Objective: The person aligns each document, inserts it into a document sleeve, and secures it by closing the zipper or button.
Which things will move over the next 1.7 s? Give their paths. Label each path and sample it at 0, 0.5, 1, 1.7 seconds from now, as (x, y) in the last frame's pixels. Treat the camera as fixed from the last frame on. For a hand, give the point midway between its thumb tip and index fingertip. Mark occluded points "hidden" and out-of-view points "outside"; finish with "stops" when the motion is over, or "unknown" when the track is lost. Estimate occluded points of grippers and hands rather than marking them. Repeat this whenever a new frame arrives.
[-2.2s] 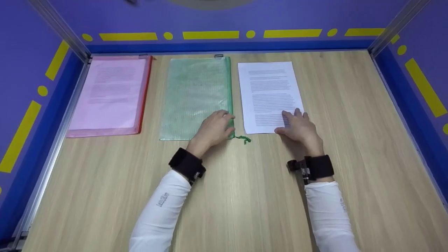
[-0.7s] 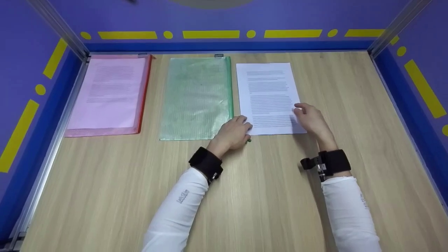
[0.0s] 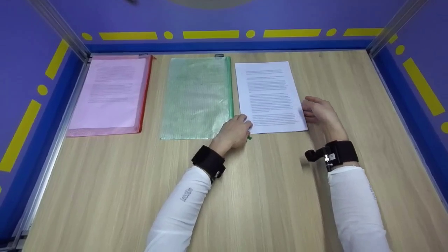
right hand: (306, 102) (298, 104) (296, 109) (297, 111)

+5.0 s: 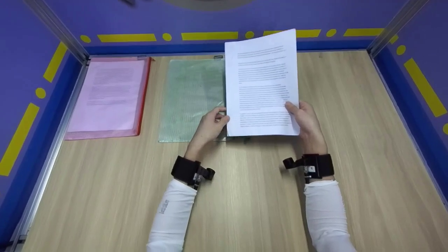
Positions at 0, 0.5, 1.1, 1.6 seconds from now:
stack of printed white paper: (262, 86) (275, 82) (281, 84) (282, 84)
right hand: (287, 104) (298, 102) (303, 103) (304, 104)

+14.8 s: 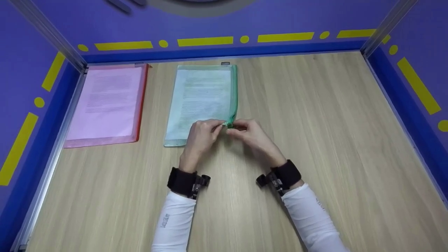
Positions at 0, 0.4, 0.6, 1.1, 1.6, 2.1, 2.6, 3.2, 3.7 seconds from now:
stack of printed white paper: (202, 102) (202, 101) (202, 102) (204, 103) (218, 99) (228, 95) (230, 94) stops
green mesh zipper sleeve: (202, 102) (202, 102) (202, 103) (203, 104) (218, 99) (227, 96) (230, 95) stops
left hand: (227, 127) (227, 127) (230, 127) (230, 128) (229, 126) (221, 122) (215, 119) (208, 117) (201, 115)
right hand: (230, 131) (235, 129) (240, 124) (244, 118) (256, 113) (268, 110) (277, 109) (284, 105) (296, 103)

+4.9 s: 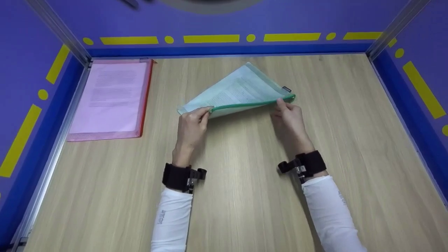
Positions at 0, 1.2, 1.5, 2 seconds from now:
stack of printed white paper: (237, 92) (245, 100) (250, 97) (240, 94)
green mesh zipper sleeve: (237, 93) (245, 101) (251, 98) (241, 95)
left hand: (214, 112) (231, 129) (212, 112) (203, 106)
right hand: (281, 104) (262, 113) (266, 111) (262, 107)

